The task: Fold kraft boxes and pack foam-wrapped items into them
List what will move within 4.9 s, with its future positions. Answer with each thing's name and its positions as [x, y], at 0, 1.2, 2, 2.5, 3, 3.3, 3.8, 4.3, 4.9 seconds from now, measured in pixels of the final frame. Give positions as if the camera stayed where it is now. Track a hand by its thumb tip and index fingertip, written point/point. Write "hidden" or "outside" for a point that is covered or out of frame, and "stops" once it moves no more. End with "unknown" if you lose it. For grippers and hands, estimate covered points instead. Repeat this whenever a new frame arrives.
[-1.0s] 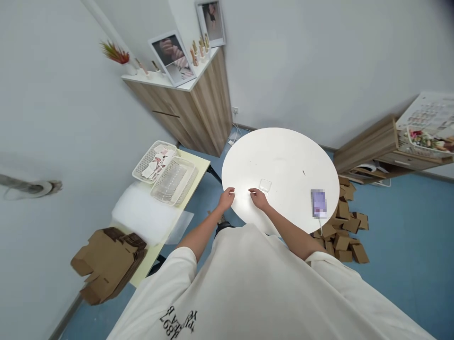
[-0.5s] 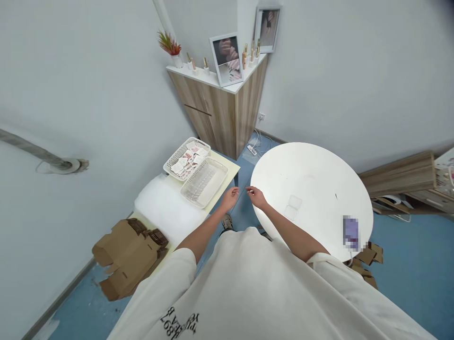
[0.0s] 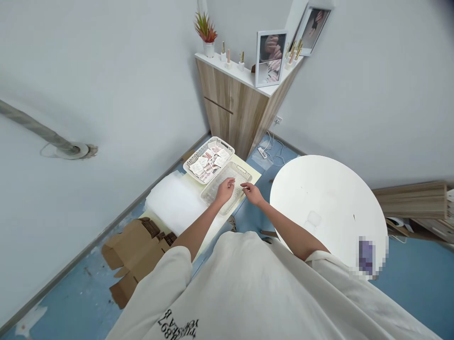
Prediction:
white card of press-on nails: hidden [209, 156] [287, 191] [316, 225] [325, 235] [320, 232] stops
left hand: [233, 184]/[235, 180] [214, 157]/[214, 155] [286, 189]/[280, 185] [310, 220]/[307, 214] [309, 230]/[309, 225] [310, 233]/[310, 227] [309, 227]/[307, 222] [315, 220]/[314, 214] [316, 221]/[317, 215]
right hand: [244, 189]/[240, 185] [237, 173]/[234, 170] [292, 199]/[287, 193] [321, 229]/[318, 228] [327, 243]/[326, 241] [321, 239]/[318, 237] [324, 237]/[319, 233] [330, 225]/[324, 221] [341, 226]/[329, 222]

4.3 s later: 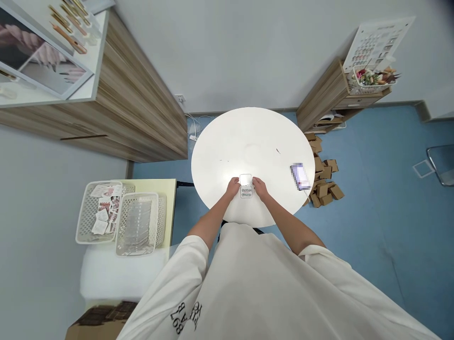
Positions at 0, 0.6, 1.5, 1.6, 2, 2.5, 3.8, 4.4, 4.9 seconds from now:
clear plastic hinged case: [246, 185] [245, 186] [243, 191] [244, 191] [237, 189] [219, 187] stops
white card of press-on nails: [246, 192] [246, 192] [243, 191] [244, 191] [236, 189] hidden [218, 188] stops
left hand: [240, 185]/[240, 179] [239, 186]/[240, 179] [239, 211]/[244, 201] [239, 212]/[244, 202] [231, 210]/[236, 199] [210, 207]/[217, 197] [216, 261]/[215, 242] [165, 299]/[163, 282] [149, 306]/[153, 290]
right hand: [253, 180]/[251, 178] [257, 177]/[252, 177] [251, 206]/[247, 196] [251, 207]/[247, 196] [243, 208]/[239, 195] [223, 206]/[221, 192] unknown

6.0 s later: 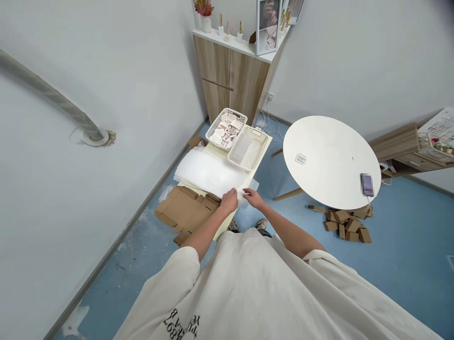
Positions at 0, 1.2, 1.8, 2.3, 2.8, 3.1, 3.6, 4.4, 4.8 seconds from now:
white foam wrap sheet: [216, 174] [230, 179] [247, 184] [259, 185] [280, 186] [297, 187] [328, 173] [330, 160] [332, 158]
left hand: [235, 199]/[238, 192] [235, 194]/[237, 185] [232, 194]/[230, 183] [231, 192]/[228, 182] [246, 189]/[248, 184] [276, 188]/[279, 183] [311, 185]/[312, 182] [317, 178]/[321, 172] [316, 168]/[318, 165]
right hand: [244, 194]/[242, 190] [258, 189]/[255, 186] [279, 186]/[276, 183] [295, 186]/[292, 182] [314, 184]/[311, 180] [326, 182]/[323, 179] [343, 169]/[338, 164] [333, 181]/[330, 176] [323, 182]/[323, 176]

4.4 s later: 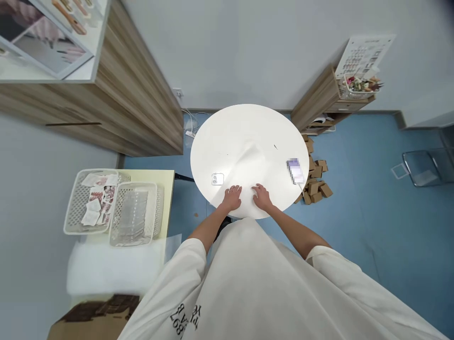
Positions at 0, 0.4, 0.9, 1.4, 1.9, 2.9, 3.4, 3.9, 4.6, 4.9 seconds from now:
clear plastic hinged case: [218, 178] [218, 178] [218, 179] [239, 181] [246, 179] [247, 182] hidden hidden hidden hidden
white card of press-on nails: [217, 178] [223, 179] [231, 180] [239, 181] [246, 179] hidden hidden hidden hidden hidden
white foam wrap sheet: [243, 174] [244, 171] [243, 167] [249, 170] [250, 169] [251, 170] [252, 178] [254, 177] [247, 177] [246, 179]
left hand: [239, 199]/[242, 187] [233, 190]/[236, 181] [215, 184]/[222, 176] [236, 185]/[241, 177] [244, 184]/[250, 175] [242, 186]/[242, 186] [244, 188]/[251, 184] [243, 189]/[249, 183] [246, 193]/[246, 191] [243, 191]/[248, 181]
right hand: [255, 195]/[253, 187] [247, 200]/[247, 190] [252, 186]/[252, 177] [255, 197]/[252, 191] [257, 196]/[252, 193] [259, 191]/[259, 185] [260, 183]/[259, 185] [263, 184]/[263, 175] [252, 193]/[248, 191] [250, 184]/[248, 182]

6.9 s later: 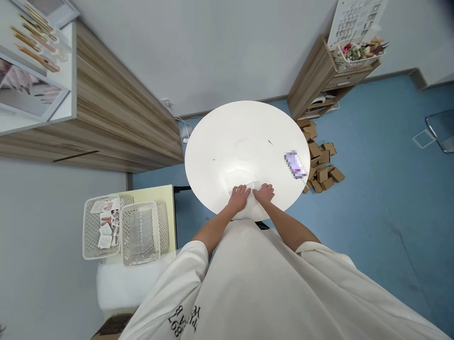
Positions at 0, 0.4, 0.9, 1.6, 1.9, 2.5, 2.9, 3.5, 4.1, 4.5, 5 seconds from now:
white foam wrap sheet: [247, 186] [239, 181] [237, 185] [242, 181] [243, 181] [244, 182] [243, 183] [241, 180] [229, 181] [208, 181] [206, 181]
left hand: [244, 199]/[251, 189] [239, 200]/[248, 189] [233, 197]/[227, 193] [243, 195]/[245, 194] [241, 198]/[245, 194] [240, 199]/[246, 191] [244, 198]/[245, 191] [239, 192]/[237, 182] [227, 194]/[225, 181] [204, 197]/[204, 184] [205, 197]/[205, 184]
right hand: [255, 189]/[261, 187] [251, 193]/[249, 191] [247, 195]/[244, 187] [249, 196]/[245, 186] [252, 199]/[245, 193] [253, 202]/[245, 192] [249, 197]/[245, 193] [243, 179]/[243, 175] [233, 189]/[232, 181] [211, 191]/[208, 183] [215, 195]/[214, 185]

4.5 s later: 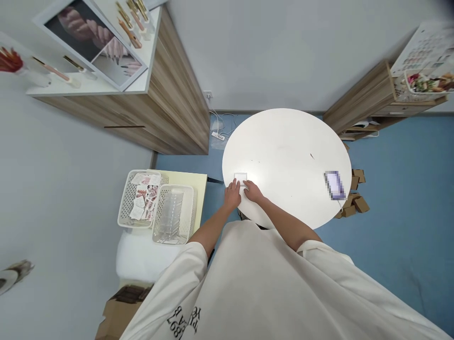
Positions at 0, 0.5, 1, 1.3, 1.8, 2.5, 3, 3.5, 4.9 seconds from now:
flat kraft box blank: hidden hidden [133, 327] [133, 327] [133, 327] [136, 327] [130, 330] [123, 337] [245, 223]
left hand: [238, 194]/[241, 182] [241, 195]/[243, 182] [258, 222]/[258, 209] [258, 253]/[255, 238] [208, 305]/[200, 291] outside outside outside [248, 274]/[251, 259]
right hand: [246, 190]/[243, 181] [251, 195]/[250, 185] [271, 220]/[268, 211] [267, 244]/[263, 236] [219, 288]/[215, 280] outside/[163, 335] outside outside [270, 242]/[260, 229]

